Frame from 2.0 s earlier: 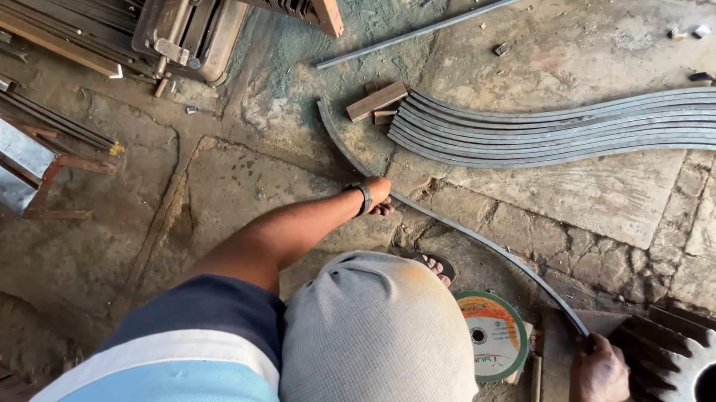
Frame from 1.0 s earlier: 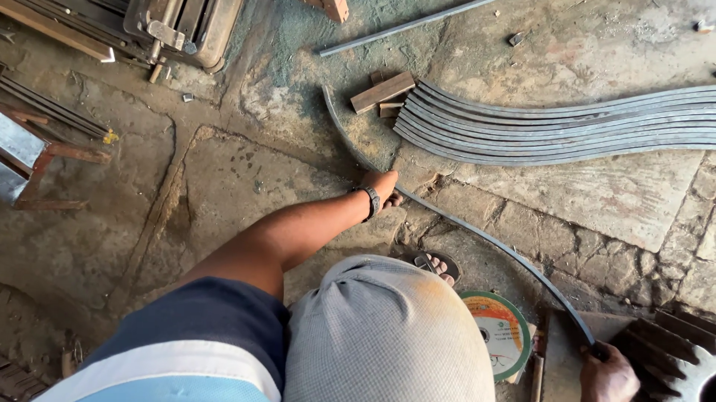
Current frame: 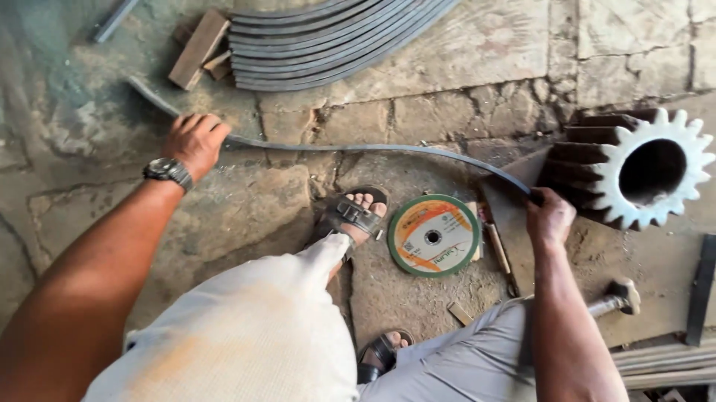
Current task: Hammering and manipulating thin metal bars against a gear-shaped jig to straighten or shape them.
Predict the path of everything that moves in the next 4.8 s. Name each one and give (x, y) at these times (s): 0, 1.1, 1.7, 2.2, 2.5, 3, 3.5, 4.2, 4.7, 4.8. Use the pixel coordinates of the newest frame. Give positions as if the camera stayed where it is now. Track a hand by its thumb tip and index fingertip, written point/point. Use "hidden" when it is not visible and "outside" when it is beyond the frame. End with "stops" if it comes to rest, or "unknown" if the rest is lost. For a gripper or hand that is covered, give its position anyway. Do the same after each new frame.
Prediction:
straight thin metal bar: (116, 19) (116, 19) (116, 19) (116, 19) (116, 19) (116, 19) outside outside outside outside
left hand: (218, 137)/(225, 131) (262, 143)/(262, 135) outside (303, 92)/(270, 1) (301, 87)/(281, 16) (300, 85)/(282, 23) (115, 28)/(89, 10) (169, 28)/(166, 19) (351, 24)/(323, 32) (379, 29)/(348, 35)
right hand: (527, 197)/(533, 188) (544, 188)/(546, 173) (557, 152)/(621, 129) (587, 240)/(626, 209) unknown

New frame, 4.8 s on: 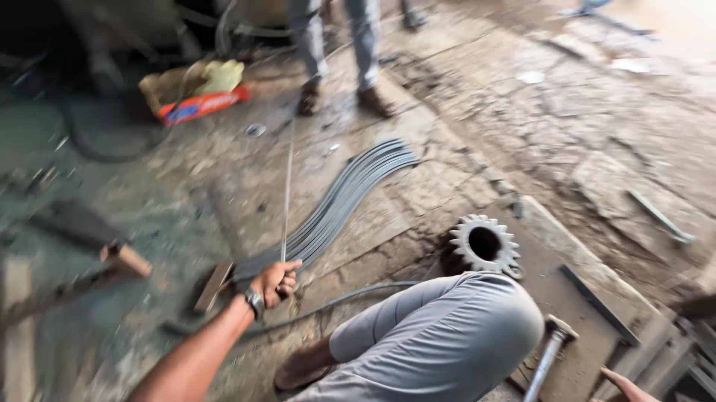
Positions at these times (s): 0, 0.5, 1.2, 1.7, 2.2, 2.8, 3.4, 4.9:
straight thin metal bar: (289, 190) (358, 239) (461, 229) (451, 229) (463, 229) (472, 221) (472, 235) (551, 204)
metal-handled hammer: (546, 360) (546, 360) (546, 360) (546, 360) (546, 360) (546, 360) (546, 360) (538, 330)
left hand: (297, 263)/(282, 272) (336, 292)/(327, 298) (406, 273)/(408, 286) (382, 284)/(382, 293) (365, 327)/(364, 326) (346, 344)/(343, 341) (384, 303)/(375, 300) (533, 222)/(549, 234)
right hand: (609, 400)/(606, 369) (584, 383)/(595, 363) (602, 380)/(625, 358) (597, 370)/(623, 351) (596, 374)/(619, 350) (617, 376)/(645, 345) (615, 383)/(640, 359) (505, 345)/(503, 348)

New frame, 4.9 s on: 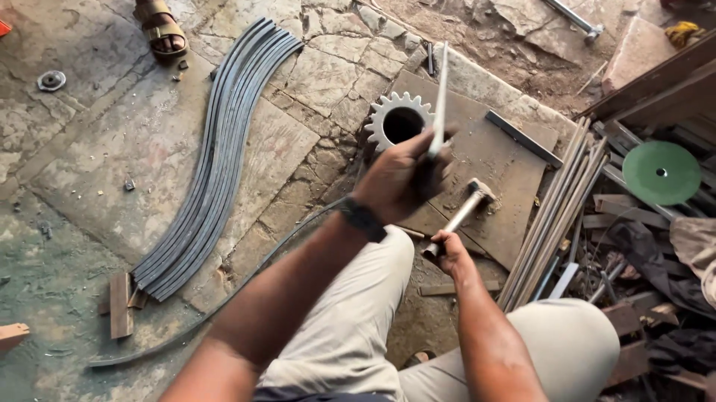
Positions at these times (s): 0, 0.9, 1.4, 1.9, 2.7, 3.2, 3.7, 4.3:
straight thin metal bar: (441, 100) (339, 213) (332, 216) (325, 220) (454, 140) (425, 138) (376, 153) (381, 152)
metal-handled hammer: (461, 214) (471, 141) (447, 132) (444, 163) (434, 226) (427, 191) (432, 164) (425, 173)
left hand: (425, 130)/(446, 139) (233, 336)/(229, 351) unknown
right hand: (435, 235)/(434, 238) (449, 188)/(463, 180) (436, 188)/(444, 183) (442, 193)/(450, 199) (424, 214)/(435, 206) (420, 216)/(430, 213) (423, 205)/(441, 190) (420, 205)/(439, 190)

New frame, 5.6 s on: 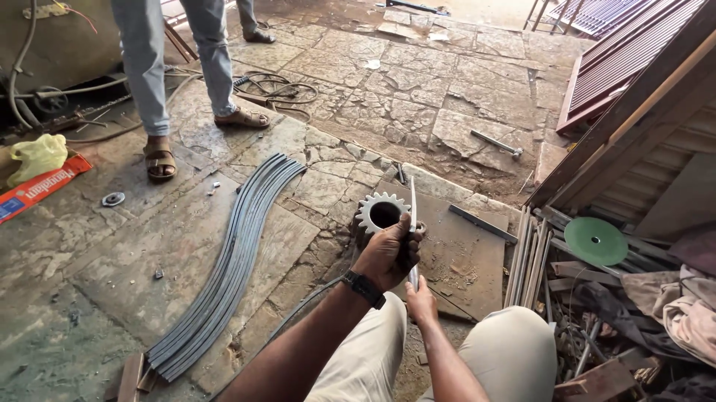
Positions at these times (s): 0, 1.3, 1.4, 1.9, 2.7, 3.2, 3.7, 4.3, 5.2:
straight thin metal bar: (413, 212) (359, 275) (358, 278) (346, 300) (389, 242) (414, 217) (419, 215) (419, 216) (387, 233)
metal-handled hammer: (414, 277) (430, 228) (415, 238) (448, 219) (426, 258) hidden hidden hidden (423, 266)
left hand: (403, 215)/(414, 228) (272, 380)/outside (273, 385)/outside outside (373, 276)/(377, 294) (410, 226)/(424, 244) (411, 222)/(432, 238) (404, 217)/(434, 233) (334, 317)/(336, 327)
right hand: (407, 283)/(422, 274) (423, 271)/(441, 255) (418, 276)/(435, 261) (434, 262)/(454, 248) (422, 288)/(438, 276) (419, 290)/(439, 276) (411, 298)/(425, 284) (409, 289)/(424, 270) (417, 301)/(425, 302)

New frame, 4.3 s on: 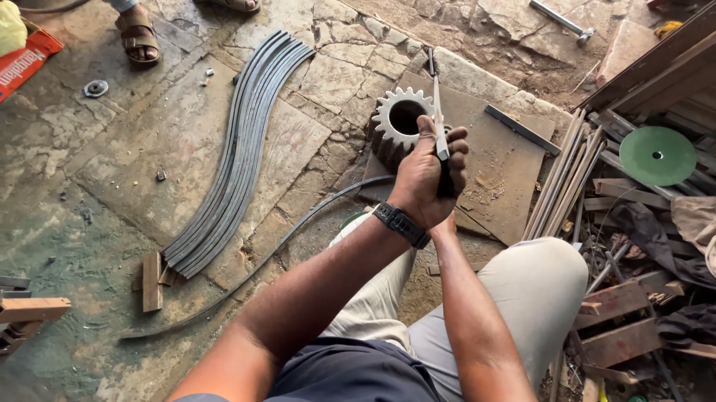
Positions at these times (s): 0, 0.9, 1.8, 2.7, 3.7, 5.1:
straight thin metal bar: (439, 115) (395, 134) (446, 84) (411, 120) (426, 95) hidden
metal-handled hammer: hidden (431, 171) (429, 149) (440, 170) (441, 164) (426, 156)
left hand: (419, 116)/(455, 136) (336, 223)/(339, 232) (400, 158)/(369, 165) (387, 168)/(387, 177) (382, 167)/(378, 176) unknown
right hand: (415, 196)/(433, 176) (422, 207)/(430, 208) (424, 181)/(427, 196) (431, 192)/(439, 209) (431, 190)/(432, 211) (414, 181)/(426, 190)

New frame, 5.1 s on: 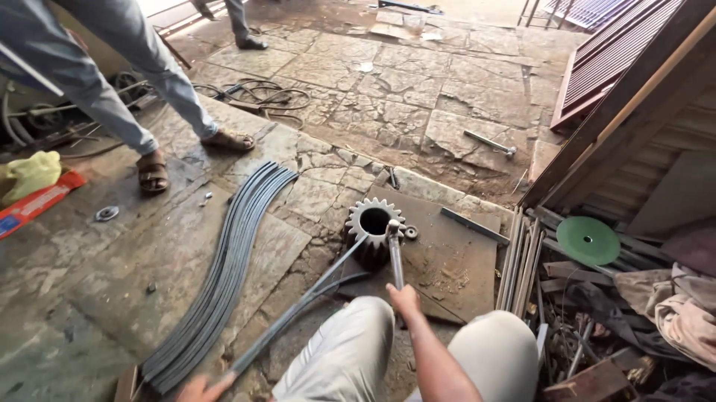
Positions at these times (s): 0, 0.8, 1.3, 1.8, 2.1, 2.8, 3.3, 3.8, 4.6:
straight thin metal bar: hidden (108, 330) (280, 299) (301, 317) (287, 339) (258, 357) (272, 363) (270, 365) (269, 359)
metal-handled hammer: (396, 262) (406, 290) (385, 310) (392, 321) (397, 316) (384, 237) (413, 243) (391, 245) (397, 221)
right hand: (386, 287)/(399, 295) (398, 313)/(403, 314) (387, 344)/(394, 344) (385, 343)/(386, 356) (392, 341)/(393, 352) (384, 288)/(403, 264) (401, 285)/(419, 267) (387, 283)/(403, 263) (391, 262)/(410, 239)

